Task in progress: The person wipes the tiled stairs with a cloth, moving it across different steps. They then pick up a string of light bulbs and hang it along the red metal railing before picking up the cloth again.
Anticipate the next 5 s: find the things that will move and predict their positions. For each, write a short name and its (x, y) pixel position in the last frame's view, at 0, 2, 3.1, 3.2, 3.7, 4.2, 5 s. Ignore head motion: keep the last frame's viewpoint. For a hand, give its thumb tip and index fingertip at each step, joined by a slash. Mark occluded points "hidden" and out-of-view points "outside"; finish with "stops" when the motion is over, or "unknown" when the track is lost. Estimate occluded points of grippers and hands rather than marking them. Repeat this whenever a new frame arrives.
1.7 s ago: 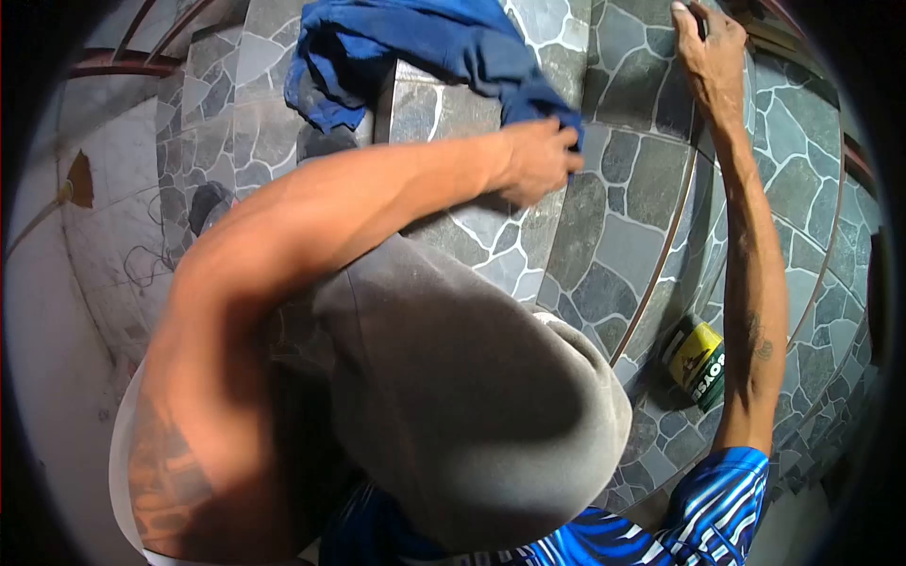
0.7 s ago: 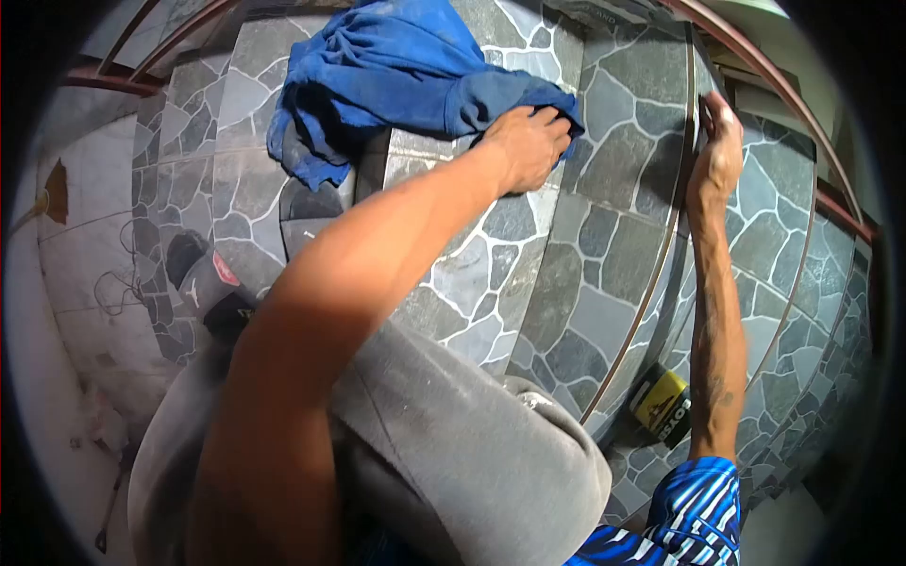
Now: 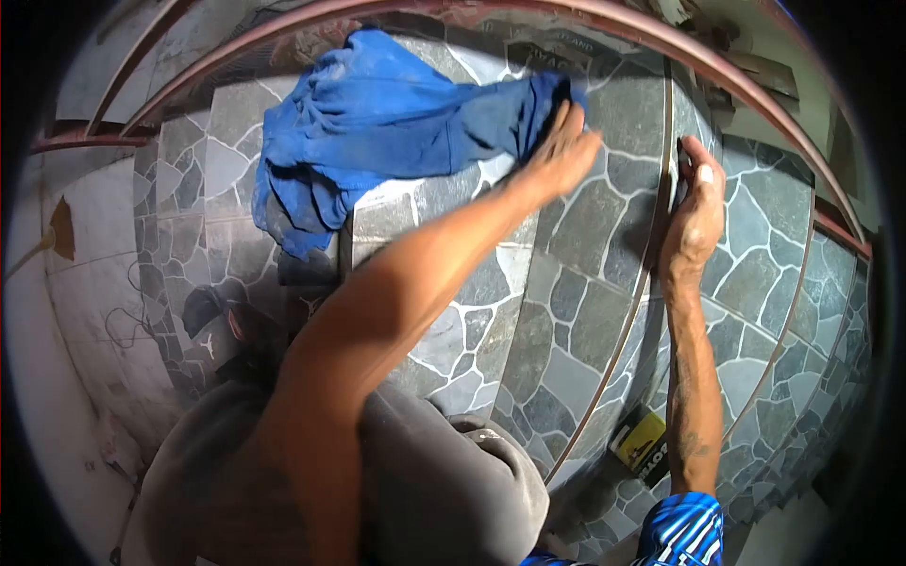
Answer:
blue cloth: (385, 125) hidden (385, 83) (390, 87) (399, 97) (409, 101) (417, 144)

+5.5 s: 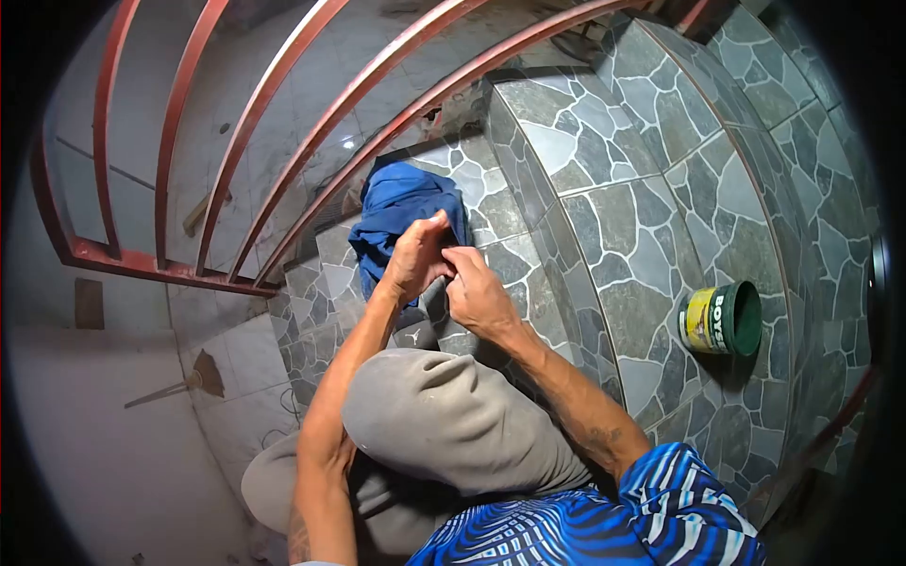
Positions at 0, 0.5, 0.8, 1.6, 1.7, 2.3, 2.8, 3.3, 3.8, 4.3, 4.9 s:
blue cloth: (396, 212) (412, 219) (419, 211) (410, 241) (412, 242) (410, 240) (410, 240) (410, 240) (407, 236) (411, 231) (414, 235)
left hand: (434, 220)/(450, 223) (448, 261)/(450, 247) (404, 239)/(403, 218) (319, 165)/(321, 140) (314, 143)/(314, 116) (337, 247)/(338, 229) (357, 271)/(352, 249) (350, 279)/(343, 255) (366, 290)/(358, 259) (357, 292)/(349, 265) (357, 296)/(354, 272)
right hand: (457, 281)/(448, 254) (476, 276)/(491, 260) (474, 237)/(494, 230) (468, 193)/(479, 177) (472, 200)/(483, 181) (479, 210)/(487, 190) (473, 204)/(484, 185) (485, 227)/(497, 206) (474, 202)/(481, 187) (456, 156)/(466, 151) (466, 178)/(474, 169)

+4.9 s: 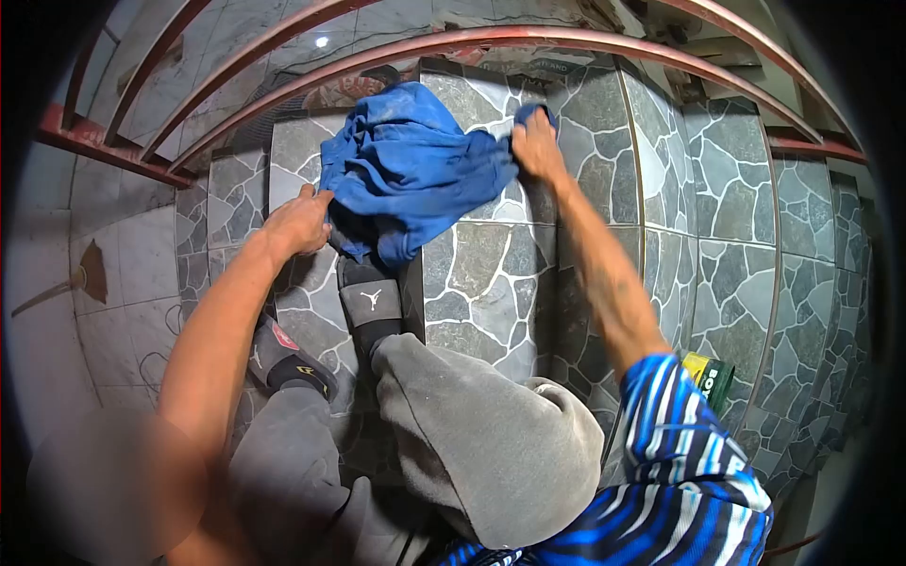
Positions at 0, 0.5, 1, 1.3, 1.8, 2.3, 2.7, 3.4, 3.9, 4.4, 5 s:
blue cloth: (413, 170) (410, 185) (406, 168) (410, 192) (415, 203) (409, 205) (415, 202) (409, 193) stops
left hand: (321, 228)/(324, 192) (301, 223)/(307, 193) (312, 213)/(319, 184) (300, 223)/(307, 196) (317, 219)/(326, 188) (323, 204)/(331, 172) (314, 196)/(323, 166) (260, 232)/(264, 206) (255, 235)/(258, 209) (253, 233)/(256, 208) (257, 241)/(259, 216)
right hand: (514, 134)/(522, 129) (524, 253)/(543, 228) (513, 112)/(520, 113) (520, 280)/(543, 254) (523, 289)/(540, 264) (518, 277)/(532, 254) (536, 292)/(552, 279) (567, 279)/(573, 257) (564, 262)/(570, 239) (565, 259)/(572, 233) (558, 269)/(563, 247)

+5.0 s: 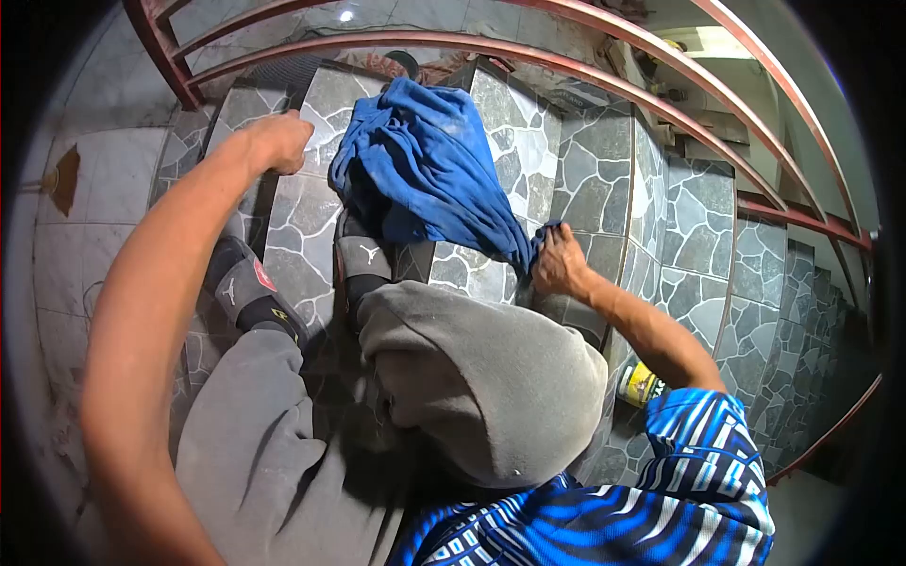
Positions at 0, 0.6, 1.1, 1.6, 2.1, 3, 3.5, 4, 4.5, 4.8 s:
blue cloth: (422, 170) (423, 171) (426, 169) (442, 173) (444, 173) (446, 174) (441, 173) stops
left hand: (291, 159)/(297, 138) (295, 156)/(300, 138) (316, 164)/(323, 142) (344, 185)/(356, 162) (333, 189)/(343, 167) (343, 185)/(352, 162) (334, 188)/(343, 165) (329, 191)/(337, 169) (327, 193)/(337, 169) (333, 187)/(345, 164)
right hand: (543, 265)/(549, 248) (543, 265)/(548, 242) (507, 279)/(525, 266) (513, 258)/(524, 247) (515, 250)/(525, 245) (518, 251)/(525, 245) (513, 247)/(525, 242) (512, 278)/(524, 267) (519, 253)/(526, 246) (521, 259)/(526, 257)

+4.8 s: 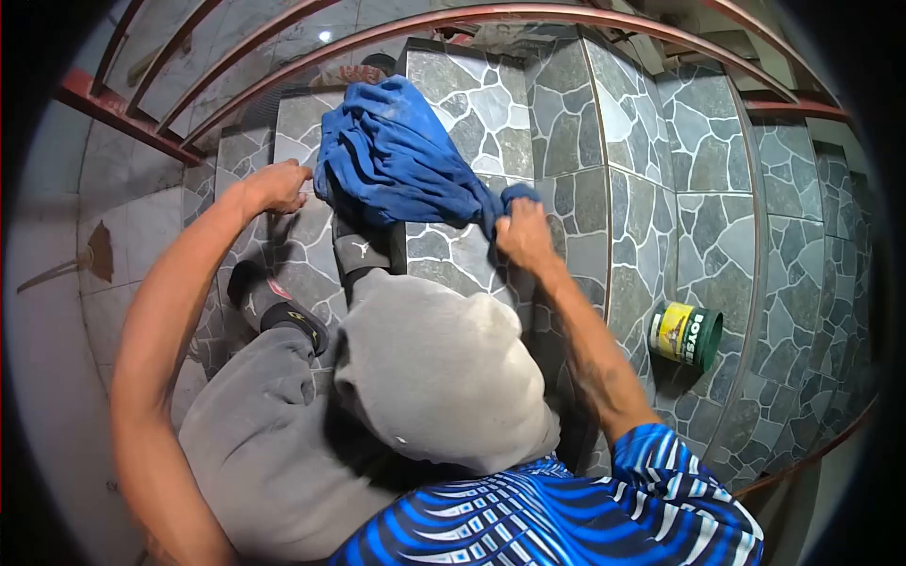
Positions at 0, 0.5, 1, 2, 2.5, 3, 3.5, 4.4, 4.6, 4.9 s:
left hand: (299, 200)/(308, 177) (301, 204)/(309, 182) (293, 210)/(300, 187) (293, 216)/(300, 193) (294, 215)/(301, 192) (293, 218)/(301, 194) (290, 216)/(298, 192) (347, 225)/(357, 174) (364, 220)/(366, 191) (354, 223)/(347, 218)
right hand: (503, 218)/(510, 215) (497, 211)/(507, 206) (500, 234)/(510, 223) (503, 237)/(513, 219) (499, 243)/(510, 230) (499, 260)/(513, 240) (505, 245)/(514, 231) (502, 230)/(509, 220) (494, 210)/(503, 201) (484, 222)/(496, 210)

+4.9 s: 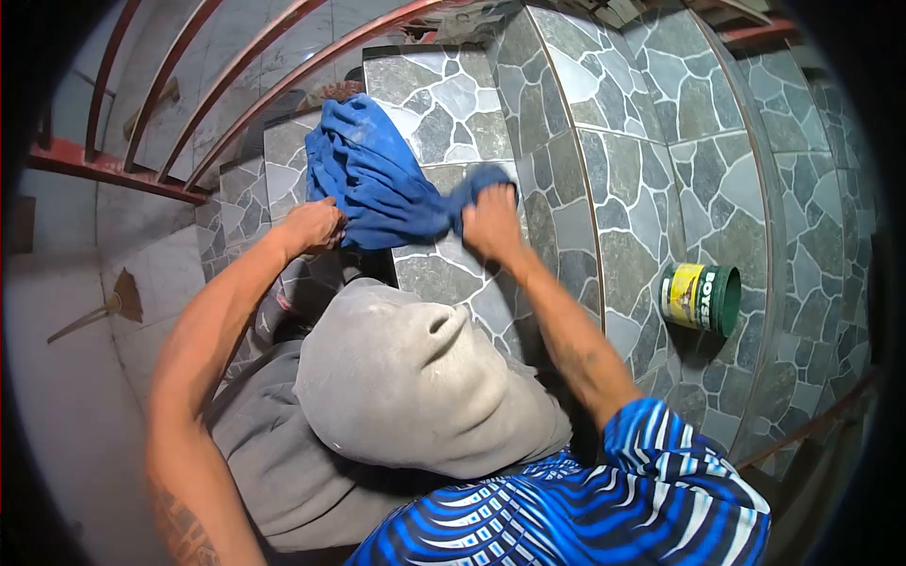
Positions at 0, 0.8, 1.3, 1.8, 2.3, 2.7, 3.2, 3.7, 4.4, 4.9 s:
blue cloth: (375, 181) (382, 177) (371, 178) (369, 176) (372, 176) (368, 176) (368, 176) (369, 176) (354, 197) (358, 196)
left hand: (340, 234)/(333, 230) (342, 242)/(345, 181) (222, 279)/(216, 224) (217, 293)/(212, 237) (219, 306)/(213, 248) (217, 307)/(211, 251) (228, 312)/(223, 258) (226, 311)/(221, 259) (259, 292)/(254, 239) (239, 312)/(231, 259)
right hand: (466, 211)/(479, 197) (481, 185)/(497, 181) (490, 203)/(500, 195) (490, 186)/(499, 189) (491, 198)/(499, 199) (489, 187)/(497, 190) (489, 203)/(499, 203) (487, 210)/(497, 209) (448, 199)/(456, 177) (435, 194)/(452, 165)

